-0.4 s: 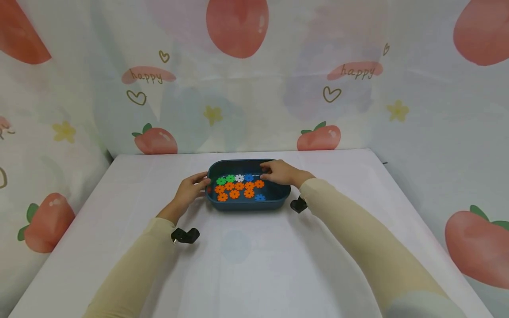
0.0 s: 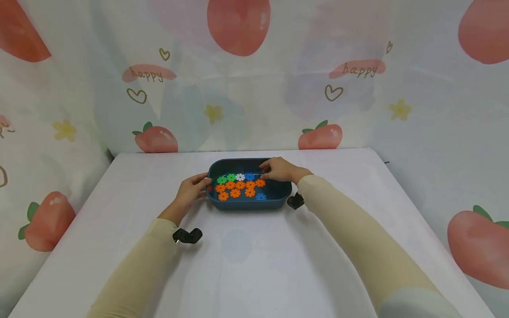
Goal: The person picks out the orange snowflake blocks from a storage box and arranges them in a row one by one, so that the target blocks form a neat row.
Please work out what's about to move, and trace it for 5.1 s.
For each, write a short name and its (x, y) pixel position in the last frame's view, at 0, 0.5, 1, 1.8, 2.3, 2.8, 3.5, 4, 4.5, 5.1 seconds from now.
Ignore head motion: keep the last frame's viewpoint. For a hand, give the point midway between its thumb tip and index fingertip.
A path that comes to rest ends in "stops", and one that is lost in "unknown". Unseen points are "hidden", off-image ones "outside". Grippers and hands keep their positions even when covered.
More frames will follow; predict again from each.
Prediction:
orange snowflake block: (260, 183) (260, 183) (260, 183) (259, 183) (259, 183) (260, 182) (260, 184) (263, 184) (268, 178) (278, 171)
right hand: (269, 172) (268, 175) (268, 177) (268, 179) (268, 181) (268, 181) (270, 182) (271, 181) (276, 176) (287, 168)

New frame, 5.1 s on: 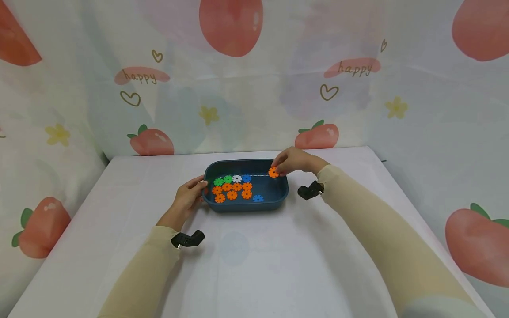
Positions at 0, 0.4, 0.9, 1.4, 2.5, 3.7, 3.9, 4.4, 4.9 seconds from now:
orange snowflake block: (274, 172) (284, 167) (293, 167) (300, 173) (301, 179) hidden hidden (301, 179) (301, 179)
right hand: (283, 169) (294, 164) (303, 165) (311, 170) (312, 176) (281, 175) (276, 177) (267, 179) (259, 184)

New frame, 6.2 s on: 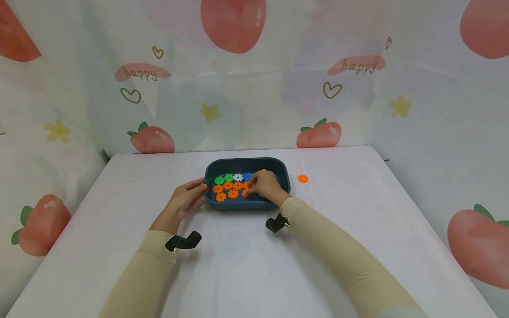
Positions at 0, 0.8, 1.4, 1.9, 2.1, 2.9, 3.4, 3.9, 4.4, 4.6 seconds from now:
orange snowflake block: (246, 192) (247, 191) (247, 190) (249, 190) (249, 189) (256, 186) (258, 184) (263, 180) (267, 178) (270, 175)
right hand: (256, 190) (257, 191) (257, 190) (258, 189) (259, 188) (264, 184) (266, 180) (272, 177) (277, 174) (280, 172)

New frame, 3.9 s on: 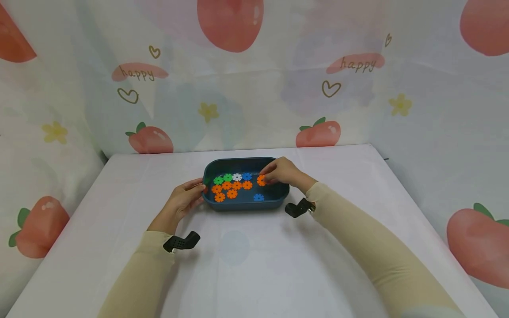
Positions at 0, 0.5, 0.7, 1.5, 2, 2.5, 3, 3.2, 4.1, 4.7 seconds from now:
orange snowflake block: (262, 180) (266, 177) (269, 175) (275, 174) (276, 173) (281, 172) (288, 168) (292, 166) (311, 173) (314, 177)
right hand: (271, 177) (276, 174) (279, 172) (285, 171) (286, 170) (292, 168) (299, 164) (303, 163) (321, 169) (324, 174)

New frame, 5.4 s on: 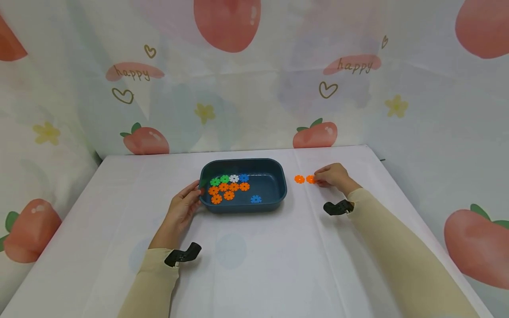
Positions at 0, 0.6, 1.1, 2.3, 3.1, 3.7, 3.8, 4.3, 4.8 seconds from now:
right hand: (323, 176) (308, 171) (290, 172) (264, 178) (257, 182) (255, 184) stops

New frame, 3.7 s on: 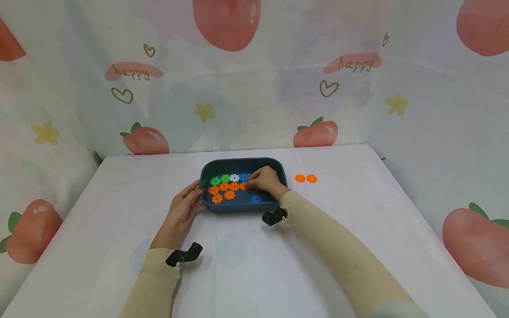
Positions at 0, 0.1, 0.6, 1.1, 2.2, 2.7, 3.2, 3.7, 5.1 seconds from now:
orange snowflake block: (244, 185) (244, 185) (244, 186) (244, 185) (247, 184) (249, 183) (250, 184) (251, 185) (266, 174)
right hand: (256, 183) (255, 184) (254, 185) (254, 186) (257, 184) (259, 182) (261, 182) (261, 182) (277, 171)

